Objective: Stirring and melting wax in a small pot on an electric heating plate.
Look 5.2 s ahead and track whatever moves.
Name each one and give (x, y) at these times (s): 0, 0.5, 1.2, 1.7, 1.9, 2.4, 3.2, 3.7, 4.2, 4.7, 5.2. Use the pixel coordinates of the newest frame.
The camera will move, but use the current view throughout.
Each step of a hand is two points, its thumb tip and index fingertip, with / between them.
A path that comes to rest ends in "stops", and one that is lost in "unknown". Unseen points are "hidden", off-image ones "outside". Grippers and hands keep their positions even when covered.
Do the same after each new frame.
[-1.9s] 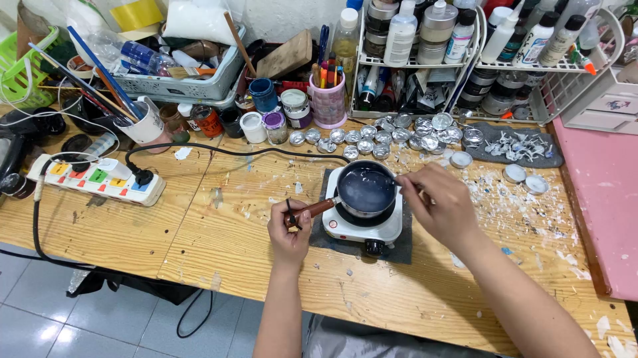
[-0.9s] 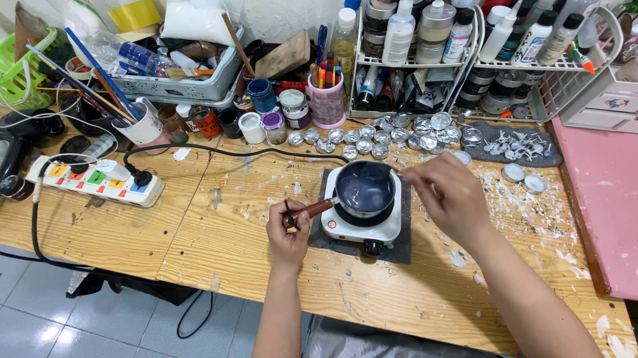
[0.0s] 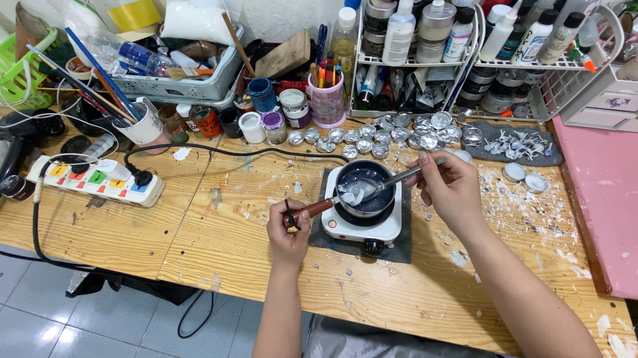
metal spoon: (391, 180) (390, 177) (392, 183) (391, 170) (394, 183) (390, 180) (384, 189) (384, 193) (396, 177) (540, 120) (534, 126)
right hand: (423, 156)/(411, 168) (426, 155)/(414, 163) (402, 175)/(395, 178) (417, 172)/(411, 171) (395, 188)/(400, 185) (419, 162)/(406, 171) (403, 185)/(397, 186) (399, 190)/(396, 190) (430, 153)/(417, 164) (592, 100)/(569, 115) (573, 113)/(559, 121)

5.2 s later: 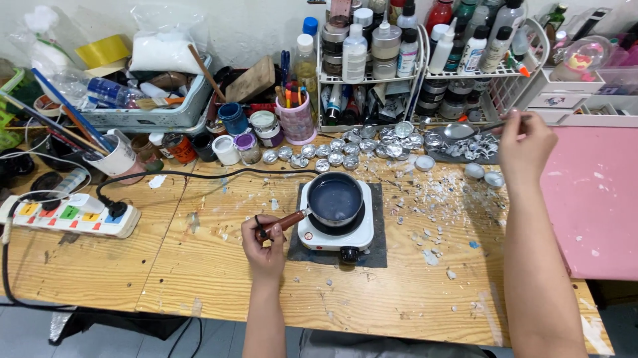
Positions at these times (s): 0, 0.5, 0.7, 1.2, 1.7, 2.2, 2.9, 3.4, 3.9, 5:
metal spoon: (481, 128) (366, 177) (356, 190) (360, 193) (354, 188) (352, 190) (358, 186) (414, 146) (490, 122) (360, 197)
right hand: (512, 114)/(502, 122) (396, 173)/(394, 175) (363, 210)/(360, 201) (372, 179)/(366, 186) (375, 177)/(366, 180) (370, 182)/(363, 184) (386, 162)/(376, 175) (456, 121)/(442, 134) (512, 109)/(505, 118) (358, 200)/(361, 199)

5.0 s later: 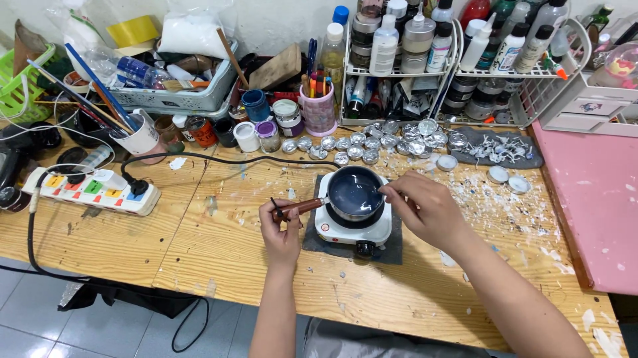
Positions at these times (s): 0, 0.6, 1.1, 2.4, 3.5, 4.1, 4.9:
metal spoon: (385, 192) (380, 187) (384, 188) (390, 180) (383, 187) (380, 189) (384, 183)
right hand: (383, 195)/(386, 194) (401, 176)/(391, 180) (402, 177)/(394, 180) (414, 162)/(406, 172) (406, 169)/(396, 179) (384, 207)/(387, 199) (410, 171)/(400, 176)

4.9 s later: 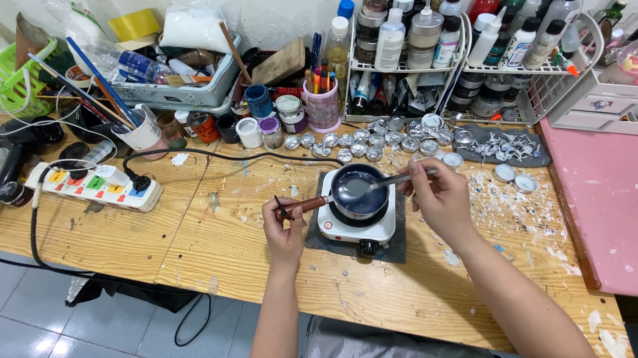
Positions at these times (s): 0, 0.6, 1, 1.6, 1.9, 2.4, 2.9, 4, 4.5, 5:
right hand: (413, 169)/(403, 174) (392, 190)/(393, 188) (406, 171)/(399, 182) (406, 175)/(396, 178) (395, 188)/(389, 186) (402, 181)/(394, 183) (392, 196)/(391, 184) (390, 196)/(390, 186) (398, 177)/(390, 181) (409, 172)/(401, 174)

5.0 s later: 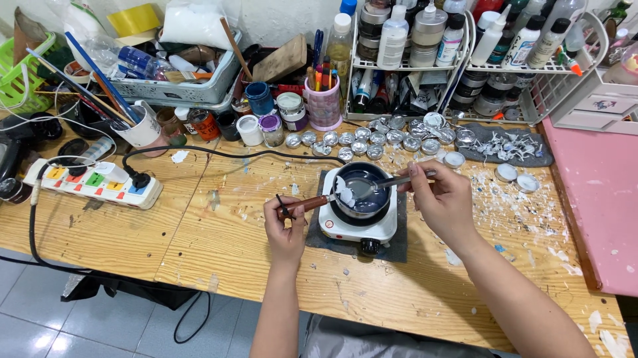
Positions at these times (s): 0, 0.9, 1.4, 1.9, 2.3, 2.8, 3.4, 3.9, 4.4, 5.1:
right hand: (411, 171)/(403, 173) (388, 204)/(393, 196) (413, 168)/(402, 178) (427, 158)/(417, 167) (414, 173)/(410, 174) (389, 204)/(389, 195) (408, 174)/(399, 181) (418, 174)/(410, 177) (397, 188)/(400, 183) (401, 177)/(397, 179)

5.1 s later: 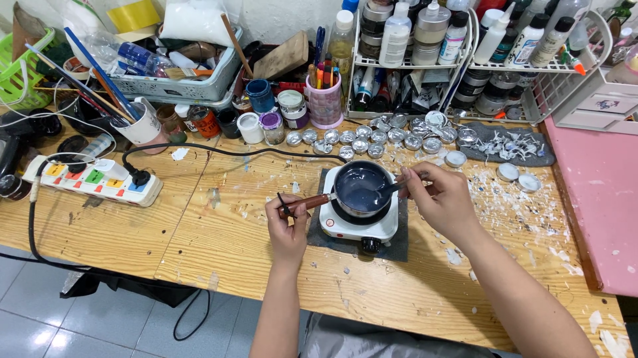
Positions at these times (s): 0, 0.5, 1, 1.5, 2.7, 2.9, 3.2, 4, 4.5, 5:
metal spoon: (391, 188) (390, 182) (384, 185) (381, 189) (471, 130) (542, 113) (548, 125) (530, 114) (384, 176) (387, 187)
right hand: (405, 176)/(400, 178) (418, 162)/(406, 172) (408, 179)/(400, 180) (403, 185)/(396, 186) (527, 108)/(506, 122) (599, 97)/(577, 111) (571, 115)/(566, 118) (596, 92)/(574, 107) (389, 193)/(391, 183) (400, 176)/(394, 181)

